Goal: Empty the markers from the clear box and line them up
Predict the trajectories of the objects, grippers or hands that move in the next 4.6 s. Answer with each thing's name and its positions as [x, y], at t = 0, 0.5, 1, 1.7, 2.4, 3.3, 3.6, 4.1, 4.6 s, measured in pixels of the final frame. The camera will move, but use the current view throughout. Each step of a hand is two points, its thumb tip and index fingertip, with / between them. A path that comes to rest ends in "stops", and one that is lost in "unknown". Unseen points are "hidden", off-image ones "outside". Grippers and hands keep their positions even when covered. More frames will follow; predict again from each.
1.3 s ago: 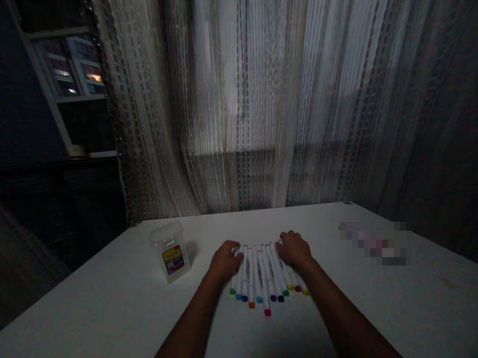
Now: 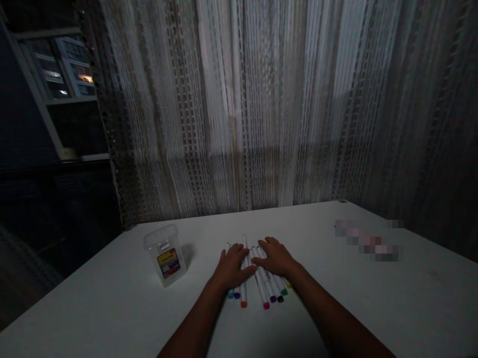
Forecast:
bunch of white markers with colored caps: [258, 273] [257, 269] [256, 268] [255, 262] [255, 258] [252, 254] stops
left hand: [255, 268]/[249, 250] [251, 268]/[248, 255] [250, 296]/[248, 252] [250, 264]/[244, 246] [236, 258]/[231, 243] stops
right hand: [253, 259]/[259, 241] [255, 251]/[261, 238] [258, 251]/[263, 238] [260, 249]/[264, 235] [265, 267]/[267, 239] [265, 253]/[268, 235] [268, 246]/[269, 237] [267, 252]/[269, 236] [271, 246]/[269, 240]

